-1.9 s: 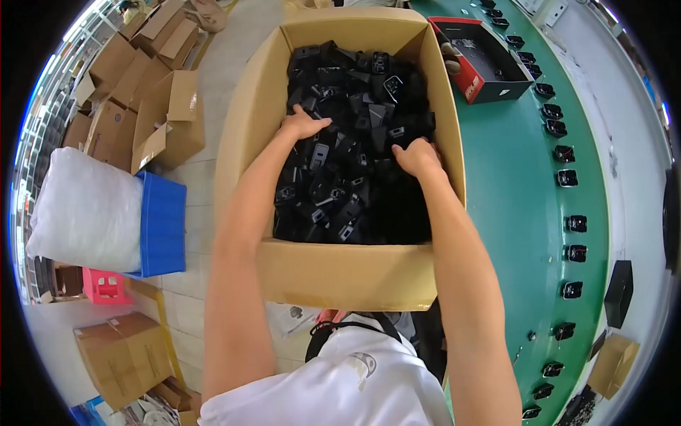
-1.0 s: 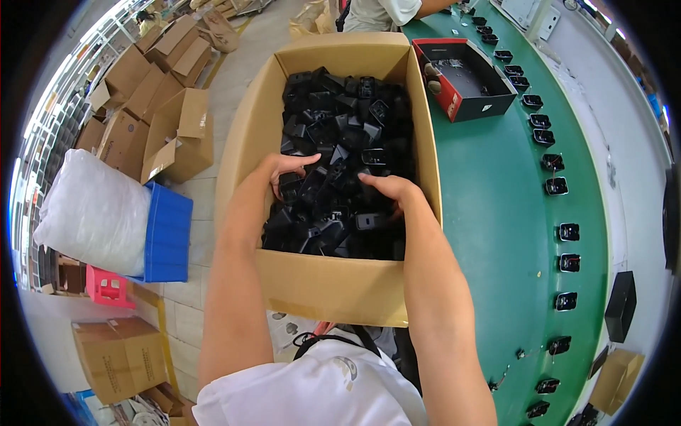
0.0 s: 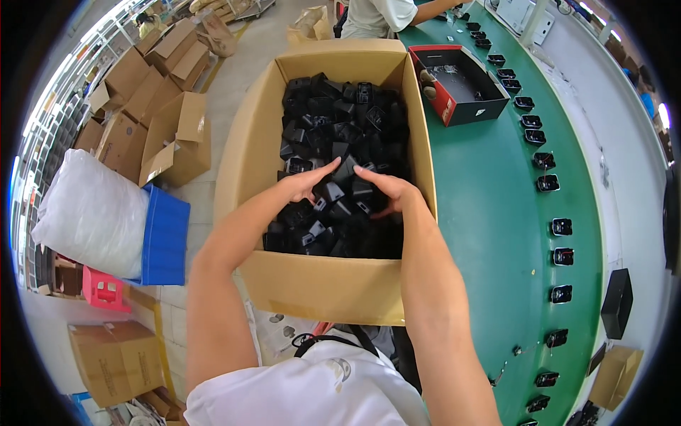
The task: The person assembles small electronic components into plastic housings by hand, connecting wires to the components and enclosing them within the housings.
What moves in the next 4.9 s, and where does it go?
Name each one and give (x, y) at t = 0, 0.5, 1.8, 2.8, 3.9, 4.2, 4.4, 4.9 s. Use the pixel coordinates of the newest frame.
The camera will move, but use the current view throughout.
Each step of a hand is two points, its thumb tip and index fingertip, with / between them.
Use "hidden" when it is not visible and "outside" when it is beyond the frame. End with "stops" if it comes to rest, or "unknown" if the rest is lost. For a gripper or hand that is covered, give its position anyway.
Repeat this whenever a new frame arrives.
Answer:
bunch of black plastic housings: (349, 192) (357, 196) (500, 206) (497, 226) (494, 217) stops
black plastic housing: hidden hidden (442, 300) (459, 337) (518, 360) (506, 366) (506, 383) (511, 374)
left hand: (338, 158)/(330, 169) (357, 160)/(352, 170) (495, 199)/(493, 160) (498, 181)/(497, 184) (542, 369)/(535, 363) (526, 381)/(526, 373) (508, 395)/(516, 385) (506, 389)/(514, 381)
right hand: (355, 167)/(358, 182) (360, 157)/(358, 176) (507, 213)/(519, 202) (454, 351)/(465, 334) (481, 388)/(494, 387) (494, 387)/(505, 388) (495, 391)/(506, 390) (504, 385)/(508, 384)

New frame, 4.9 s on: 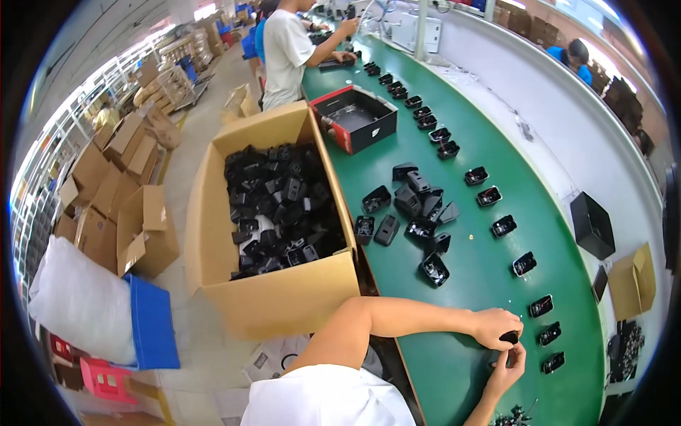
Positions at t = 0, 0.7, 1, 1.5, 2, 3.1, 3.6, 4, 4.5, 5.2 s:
black plastic housing: (509, 337) (501, 345) (503, 342) (498, 333) (491, 349) (507, 333) (500, 343) (503, 347) (508, 344) (509, 345)
left hand: (506, 348)/(511, 338) (501, 351)/(505, 340) (507, 348)/(508, 337) (512, 332)/(516, 316) (516, 341)/(518, 343) (514, 331)/(516, 327) (514, 340)/(512, 342) (516, 343)/(516, 345) (520, 334)/(519, 334) (520, 334)/(517, 340)
right hand: (505, 348)/(510, 345) (508, 359)/(513, 355) (514, 363)/(518, 357) (518, 360)/(520, 355) (503, 359)/(510, 357) (500, 357)/(503, 355) (496, 358)/(500, 355) (497, 359)/(505, 354) (497, 362)/(507, 352) (510, 362)/(505, 352)

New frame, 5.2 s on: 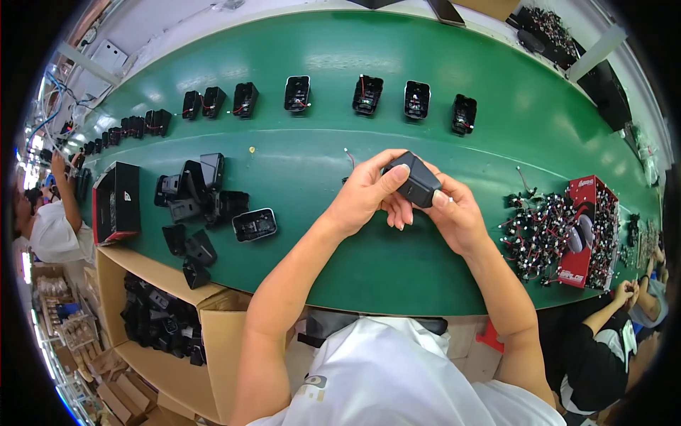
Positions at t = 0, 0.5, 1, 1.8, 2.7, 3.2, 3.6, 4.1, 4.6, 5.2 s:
black plastic housing: (413, 179) (437, 166) (507, 124) (484, 120) stops
black plastic housing: (254, 225) (254, 225) (254, 225) (254, 220) (303, 256) (386, 198) (393, 204) (393, 212) (404, 211) (402, 205)
small circuit board with wire: (397, 221) (397, 221) (397, 221) (397, 221) (417, 213) (409, 195) (399, 214) (399, 222) hidden hidden
left hand: (404, 163)/(417, 161) (398, 161)/(405, 149) (385, 157)/(385, 145) (274, 233)/(270, 222) (327, 259)/(301, 228) (400, 220)/(382, 152) (407, 228)/(401, 159) (408, 243)/(402, 173) (406, 234)/(421, 166) (411, 227)/(409, 155)
right hand: (435, 197)/(418, 188) (468, 171)/(434, 154) (506, 142)/(509, 128) (420, 207)/(407, 196) (413, 212)/(407, 214) (416, 207)/(417, 198) (406, 218)/(409, 212) (407, 226)/(409, 221) (409, 212)/(412, 205) (415, 208)/(412, 202)

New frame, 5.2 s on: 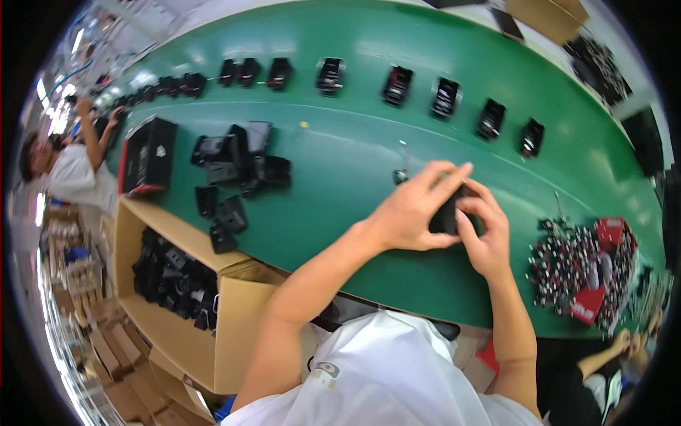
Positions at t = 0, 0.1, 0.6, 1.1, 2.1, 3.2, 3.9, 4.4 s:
black plastic housing: (449, 210) (451, 211) (458, 216) (480, 200) (553, 160) stops
black plastic housing: (275, 171) (275, 171) (275, 171) (275, 171) (275, 171) (357, 151) (434, 216) (447, 207)
small circuit board with wire: (400, 176) (400, 176) (400, 176) (400, 176) (400, 176) (396, 179) (471, 197) (469, 194)
left hand: (453, 232)/(467, 163) (452, 233)/(468, 164) (459, 241)/(470, 175) (460, 229)/(467, 170) (409, 160)/(407, 146) (347, 158)/(361, 127) (466, 188)/(468, 208) (464, 207)/(461, 191)
right hand: (459, 215)/(457, 208) (456, 218)/(452, 212) (465, 233)/(445, 220) (478, 228)/(477, 205) (524, 181)/(530, 166) (399, 177)/(403, 172) (475, 202)/(477, 195) (474, 201)/(475, 196)

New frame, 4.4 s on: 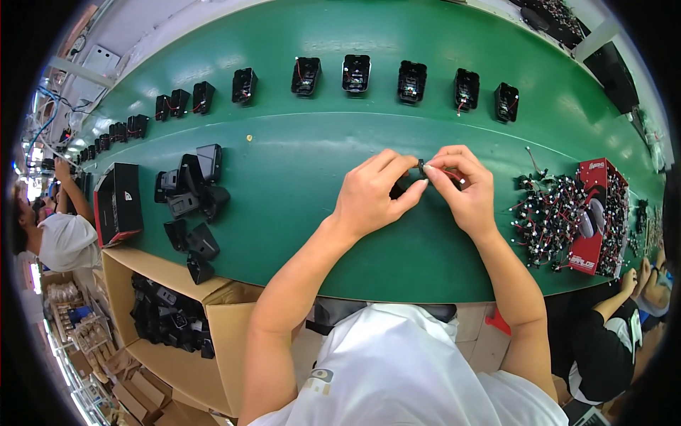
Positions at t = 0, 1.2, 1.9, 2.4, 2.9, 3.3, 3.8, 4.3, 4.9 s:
black plastic housing: (402, 185) (414, 182) (411, 182) (410, 179) (432, 179) (498, 124) (532, 111) (471, 103) (471, 103)
small circuit board with wire: (421, 166) (411, 197) (407, 192) hidden hidden hidden hidden hidden hidden
left hand: (420, 181)/(413, 165) (411, 174)/(416, 156) (407, 161)/(404, 154) (409, 158)/(406, 156) (415, 170)/(415, 157) (407, 168)/(406, 160) (416, 168)/(417, 160) (421, 174)/(424, 169) (407, 177)/(408, 168)
right hand: (431, 172)/(431, 167) (417, 200)/(420, 189) (409, 211)/(416, 185) (415, 209)/(411, 181) (459, 186)/(422, 163) (496, 146)/(502, 126) (533, 127)/(534, 111) (546, 169)/(547, 160) (526, 158)/(529, 159)

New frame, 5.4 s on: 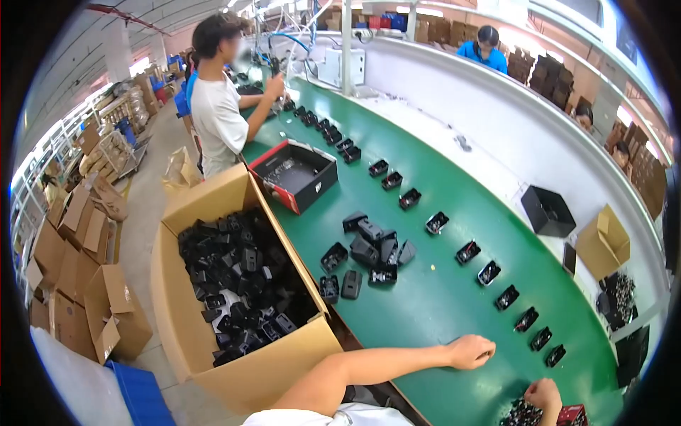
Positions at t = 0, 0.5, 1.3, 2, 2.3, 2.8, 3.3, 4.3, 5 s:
small circuit board with wire: hidden hidden (488, 343) (487, 341) (486, 337) (489, 345) (491, 348) (486, 357) (488, 354)
left hand: (485, 357)/(486, 356) (486, 354)/(487, 351) (485, 352)/(495, 339) (486, 347)/(490, 339) (489, 344)/(490, 335) (491, 353)/(492, 346) (492, 355)/(493, 349) (389, 281)/(366, 242) (373, 304)/(351, 263)
right hand: (529, 394)/(532, 395) (520, 401)/(526, 397) (489, 346)/(493, 344) (494, 349)/(495, 348) (496, 350)/(498, 348) (498, 351)/(501, 346) (497, 352)/(497, 350) (492, 352)/(493, 351) (489, 353)/(490, 352)

